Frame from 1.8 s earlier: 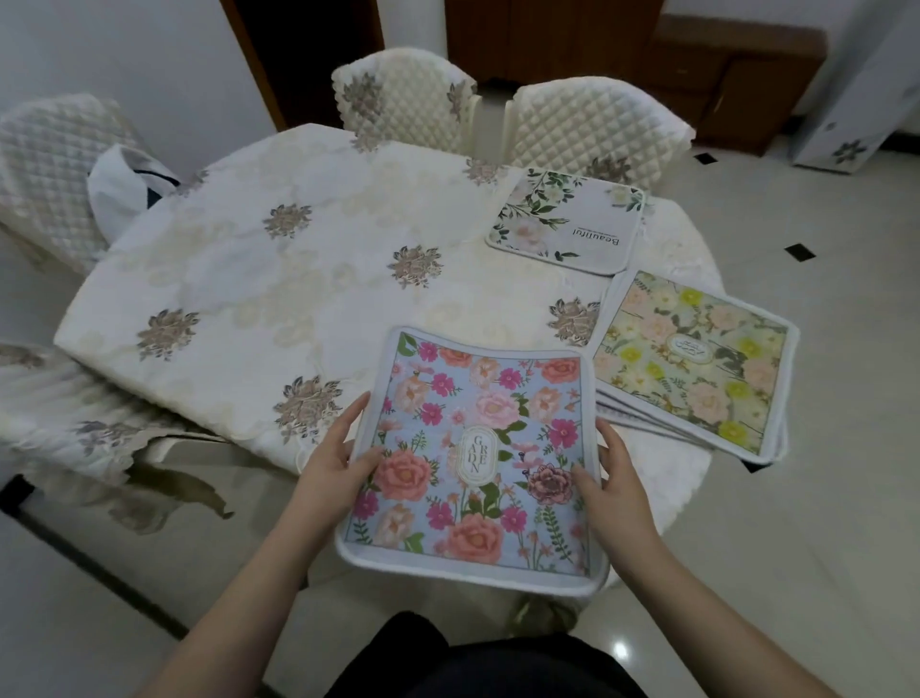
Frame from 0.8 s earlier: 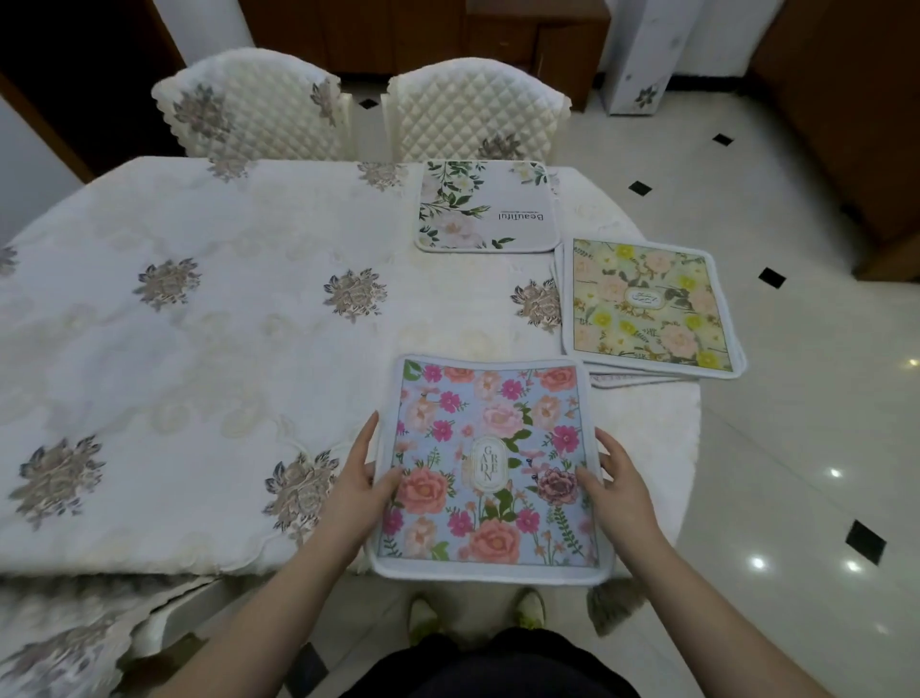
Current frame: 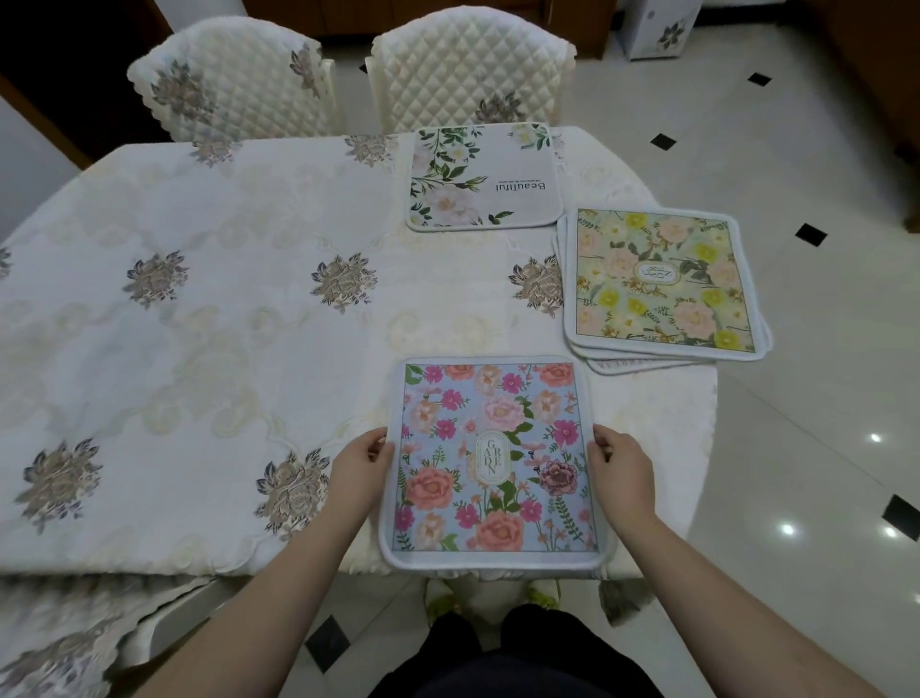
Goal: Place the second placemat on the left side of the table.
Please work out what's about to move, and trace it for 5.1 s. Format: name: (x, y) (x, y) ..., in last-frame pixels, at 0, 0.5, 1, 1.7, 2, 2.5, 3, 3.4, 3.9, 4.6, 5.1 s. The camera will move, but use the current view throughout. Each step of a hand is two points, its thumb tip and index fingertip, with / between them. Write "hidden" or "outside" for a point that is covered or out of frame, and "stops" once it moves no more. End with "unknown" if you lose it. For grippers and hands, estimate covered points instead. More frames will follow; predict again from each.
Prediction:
left hand: (389, 442)/(392, 435) (394, 445)/(389, 428) (397, 447)/(395, 429) (458, 391)/(468, 367) (459, 397)/(463, 368) (431, 399)/(426, 362) (437, 394)/(427, 362) (476, 444)/(471, 411) (441, 455)/(432, 411) (462, 497)/(457, 454) (431, 549)/(414, 492)
right hand: (594, 442)/(589, 434) (600, 442)/(598, 434) (601, 441)/(599, 432) (494, 385)/(495, 356) (487, 398)/(487, 375) (535, 390)/(543, 358) (526, 398)/(533, 368) (487, 434)/(495, 408) (561, 437)/(567, 401) (487, 489)/(491, 460) (551, 533)/(562, 485)

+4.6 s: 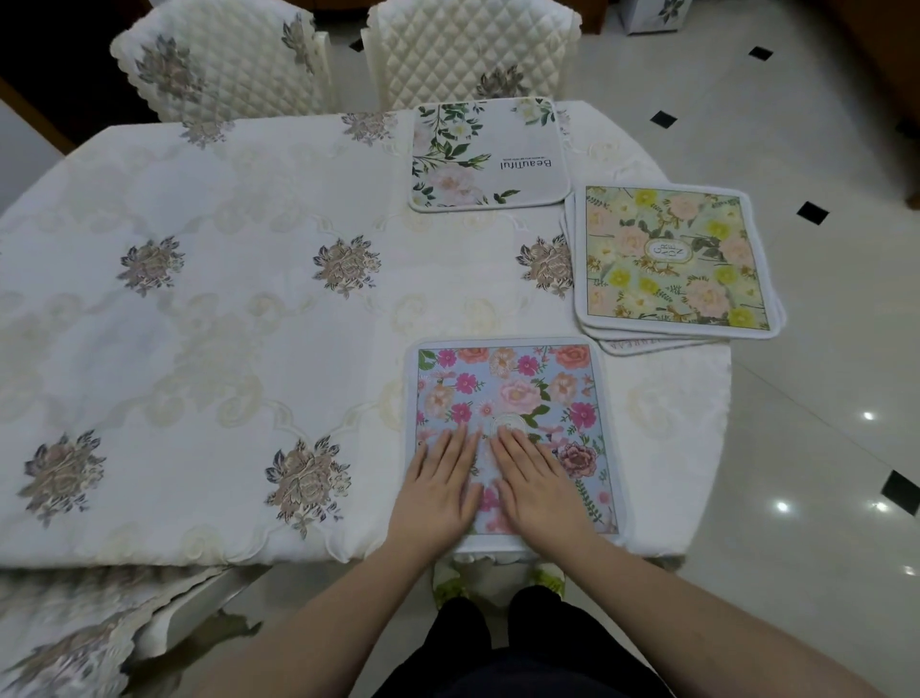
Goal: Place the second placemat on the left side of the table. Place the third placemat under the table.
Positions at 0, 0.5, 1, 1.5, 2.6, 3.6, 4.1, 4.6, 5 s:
left hand: (476, 482)/(468, 439) (446, 534)/(426, 478) (443, 530)/(428, 468) (433, 539)/(418, 513) (757, 485)/(727, 434) outside/(913, 382) outside (901, 278)/(848, 267) (862, 237)/(820, 220)
right hand: (501, 473)/(504, 444) (567, 516)/(577, 467) (564, 508)/(578, 464) (590, 565)/(602, 506) outside outside outside outside outside

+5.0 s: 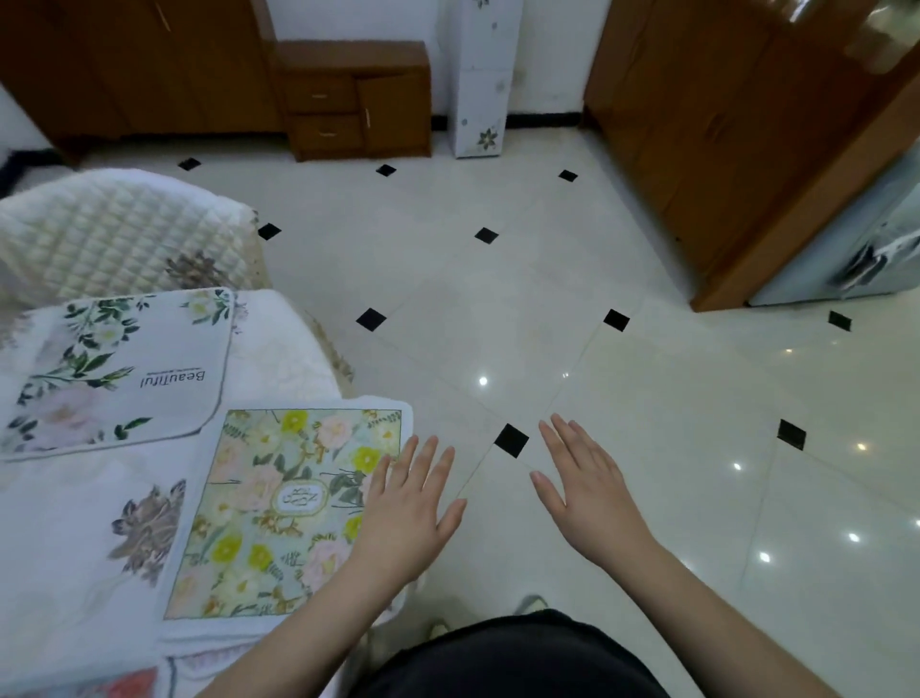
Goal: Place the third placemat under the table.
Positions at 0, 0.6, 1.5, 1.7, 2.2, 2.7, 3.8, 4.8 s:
green placemat with yellow flowers: (296, 501) (296, 501) (296, 501) (296, 501) (296, 501) (301, 496) (301, 490) (308, 472)
left hand: (455, 501)/(439, 463) (438, 416)/(409, 406) (309, 526)/(276, 532) (308, 544)/(279, 559) (330, 557)/(271, 571) (313, 555)/(257, 574) (290, 569)/(219, 616) (315, 594)/(252, 628)
right hand: (539, 471)/(545, 420) (468, 369)/(456, 345) (294, 437)/(256, 411) (295, 454)/(256, 432) (319, 445)/(270, 429) (322, 448)/(269, 430) (319, 405)/(283, 393) (311, 380)/(262, 366)

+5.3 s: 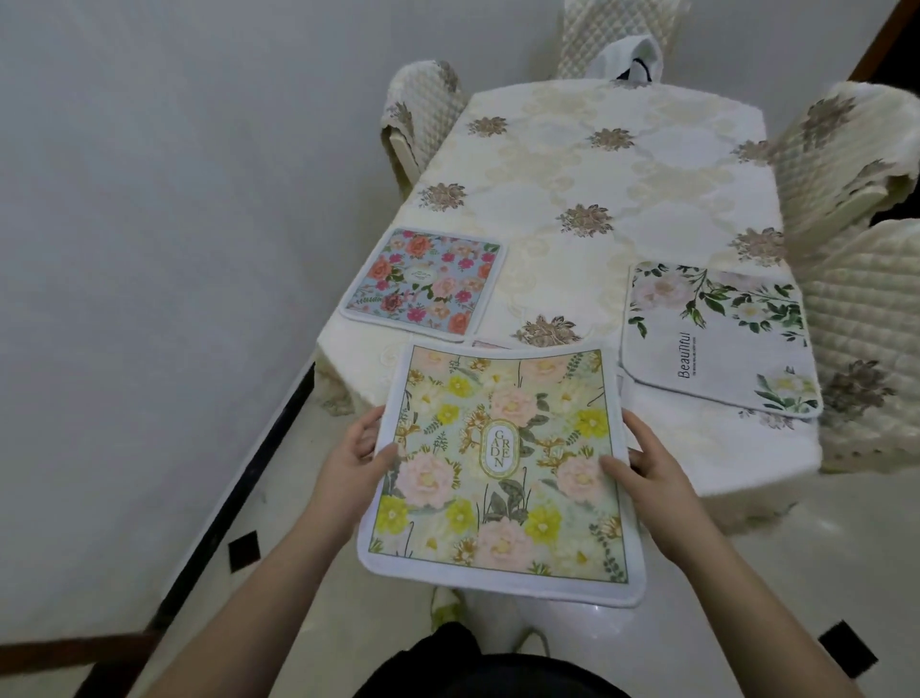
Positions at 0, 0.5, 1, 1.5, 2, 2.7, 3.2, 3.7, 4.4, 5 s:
green placemat with yellow flowers: (499, 452) (336, 502) (62, 625) (45, 599) (127, 442) (105, 365) (117, 312) (196, 254) (220, 184) (276, 150)
left hand: (396, 445)/(389, 408) (217, 552)/(199, 518) outside outside (1, 502)/outside outside (31, 329)/(26, 304) (120, 255)/(119, 234) (163, 182)/(164, 163) (229, 143)/(233, 123)
right hand: (603, 454)/(613, 404) (428, 459)/(418, 406) (149, 554)/(136, 492) (144, 525)/(136, 470) (214, 395)/(192, 361) (176, 328)/(171, 294) (189, 295)/(173, 258) (254, 247)/(265, 220) (269, 179)/(273, 150) (314, 149)/(335, 131)

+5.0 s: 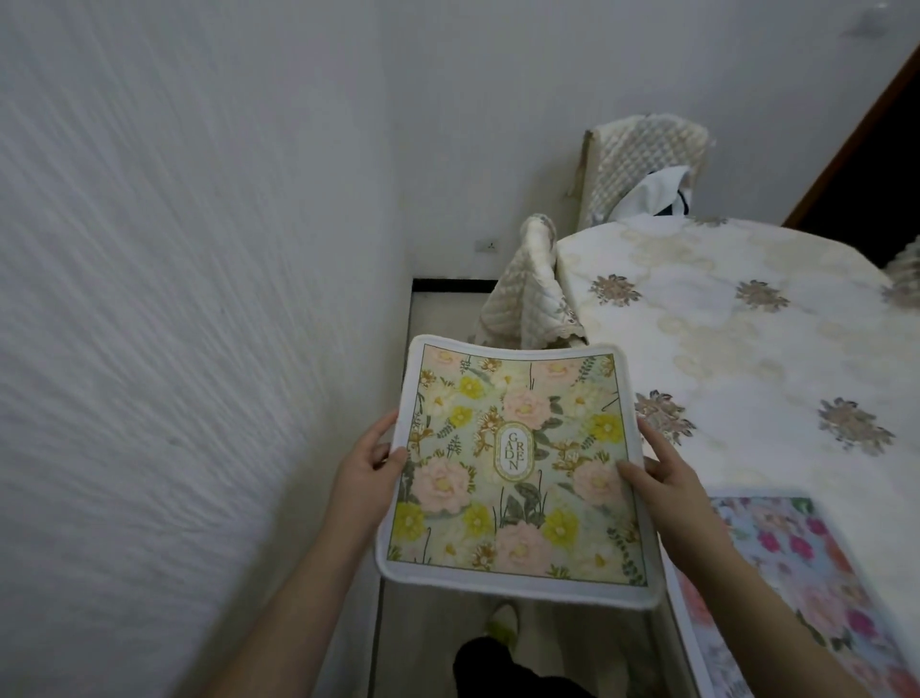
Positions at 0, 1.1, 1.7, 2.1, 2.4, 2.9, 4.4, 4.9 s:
green placemat with yellow flowers: (513, 453) (521, 289) (585, 265) (661, 278) (684, 296) (676, 329) (657, 336) (656, 338)
left hand: (405, 449)/(403, 411) (446, 280)/(445, 258) (524, 234)/(530, 215) (605, 234)/(618, 215) (634, 248)/(646, 236) (655, 274)/(670, 271) (642, 280)/(651, 278) (626, 330)/(650, 328)
right hand: (619, 458)/(632, 414) (593, 292)/(603, 268) (651, 285)/(673, 267) (722, 312)/(751, 301) (744, 332)/(775, 322) (702, 371)/(732, 378) (683, 378)/(708, 385) (621, 332)/(644, 339)

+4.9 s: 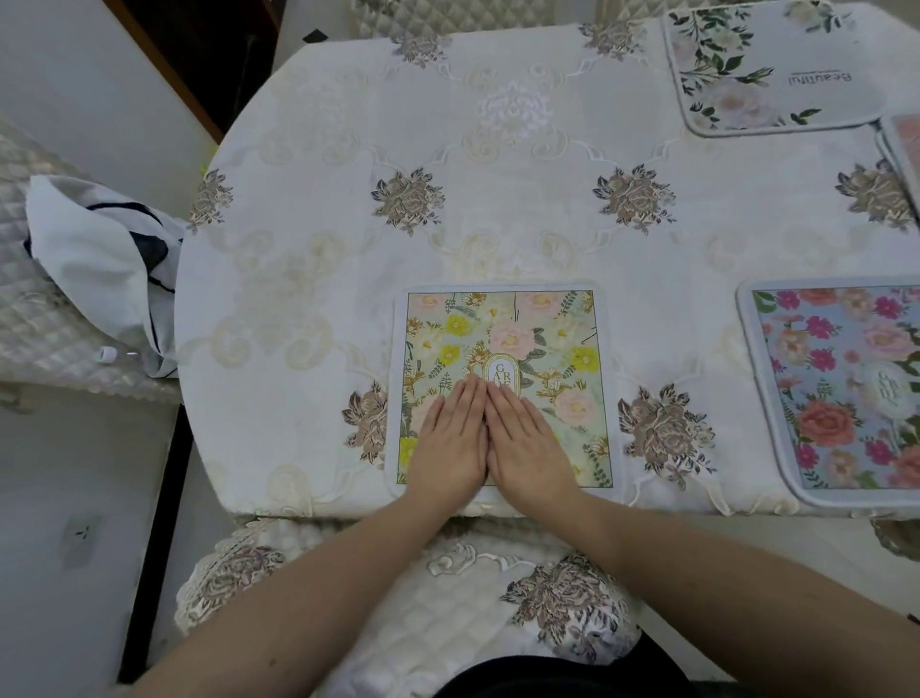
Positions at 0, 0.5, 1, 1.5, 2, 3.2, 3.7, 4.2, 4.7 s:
left hand: (482, 428)/(476, 385) (455, 442)/(447, 391) (422, 448)/(413, 396) (477, 410)/(471, 365) (496, 393)/(490, 347) (457, 327)/(438, 284) (438, 361)/(415, 318) (428, 399)/(414, 352) (400, 464)/(381, 422)
right hand: (490, 440)/(494, 399) (531, 426)/(536, 381) (585, 427)/(594, 386) (527, 427)/(521, 385) (505, 389)/(506, 358) (527, 318)/(537, 286) (560, 349)/(579, 312) (576, 393)/(591, 353) (600, 464)/(611, 428)

